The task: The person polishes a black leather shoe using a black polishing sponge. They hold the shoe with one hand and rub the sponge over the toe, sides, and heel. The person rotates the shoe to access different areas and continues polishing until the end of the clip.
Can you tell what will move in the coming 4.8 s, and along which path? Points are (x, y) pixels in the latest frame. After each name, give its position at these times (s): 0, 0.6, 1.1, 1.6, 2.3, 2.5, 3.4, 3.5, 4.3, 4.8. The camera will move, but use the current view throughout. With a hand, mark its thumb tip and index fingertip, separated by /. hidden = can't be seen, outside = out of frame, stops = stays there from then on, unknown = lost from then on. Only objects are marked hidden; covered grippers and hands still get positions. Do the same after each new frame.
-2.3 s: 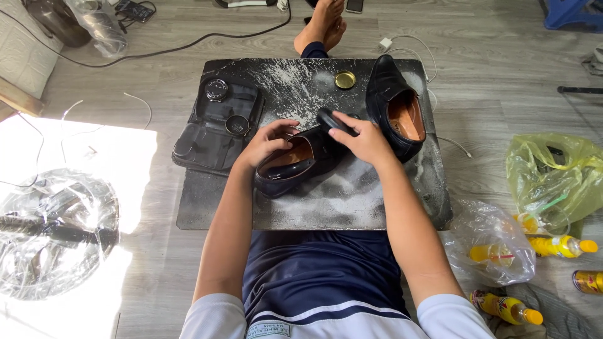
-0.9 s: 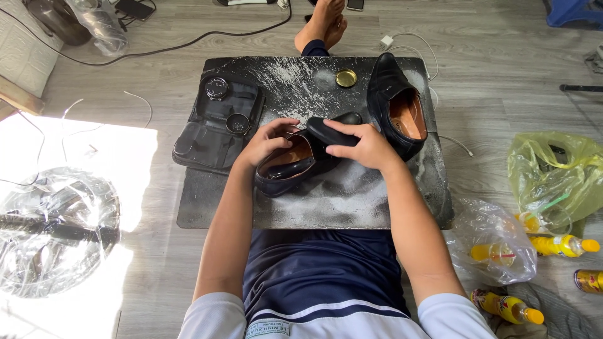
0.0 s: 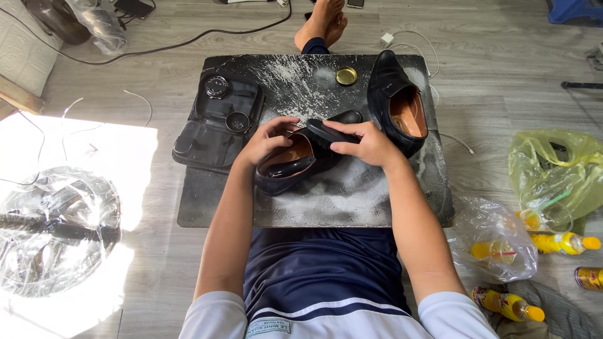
black leather shoe: (306, 153) (307, 154) (307, 154) (307, 155) (310, 154) (317, 153) (361, 142) (362, 143) (353, 148) (368, 158)
black polishing sponge: (331, 133) (333, 135) (341, 120) (311, 130) (289, 120) (294, 123) (352, 165) (350, 151) (332, 136) (359, 148)
left hand: (292, 145)/(299, 120) (294, 145)/(302, 121) (292, 146)/(302, 122) (291, 141)/(296, 109) (272, 117)/(273, 110) (274, 116)/(269, 99) (351, 187)/(354, 148) (355, 166)/(354, 132) (337, 150)/(335, 118) (363, 166)/(368, 136)
right hand: (329, 151)/(325, 124) (331, 155)/(326, 127) (335, 137)/(336, 110) (310, 143)/(306, 121) (312, 146)/(326, 108) (324, 137)/(321, 120) (364, 118)/(351, 100) (366, 119)/(348, 105) (358, 122)/(344, 111) (362, 121)/(343, 115)

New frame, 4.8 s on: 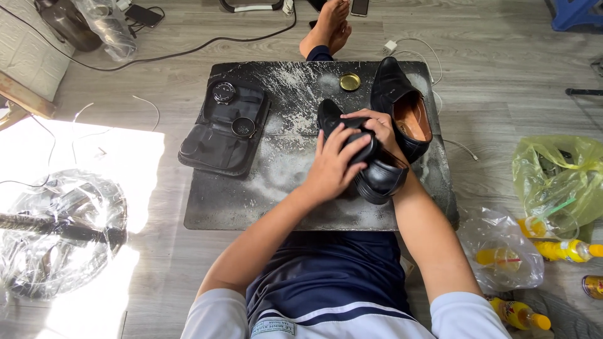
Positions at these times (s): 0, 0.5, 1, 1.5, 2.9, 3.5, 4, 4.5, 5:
black leather shoe: (369, 158) (352, 157) (367, 158) (364, 150) (367, 141) (353, 152) (328, 150) (340, 121) (338, 131)
black polishing sponge: (361, 148) (324, 118) (356, 136) (339, 126) (338, 133) (334, 141) (310, 117) (332, 139) (316, 126)
left hand: (365, 166)/(369, 137) (329, 125)/(323, 101) (359, 153)/(365, 124) (338, 140)/(344, 114) (337, 142)/(340, 116) (339, 162)/(337, 123) (311, 123)/(311, 103) (334, 153)/(335, 122) (324, 134)/(313, 112)
right hand: (363, 122)/(345, 116) (351, 135)/(339, 124) (367, 124)/(348, 116) (367, 121)/(354, 111) (357, 123)/(360, 115) (362, 120)/(358, 100) (329, 139)/(333, 117) (351, 118)/(351, 107) (347, 119)/(348, 108)

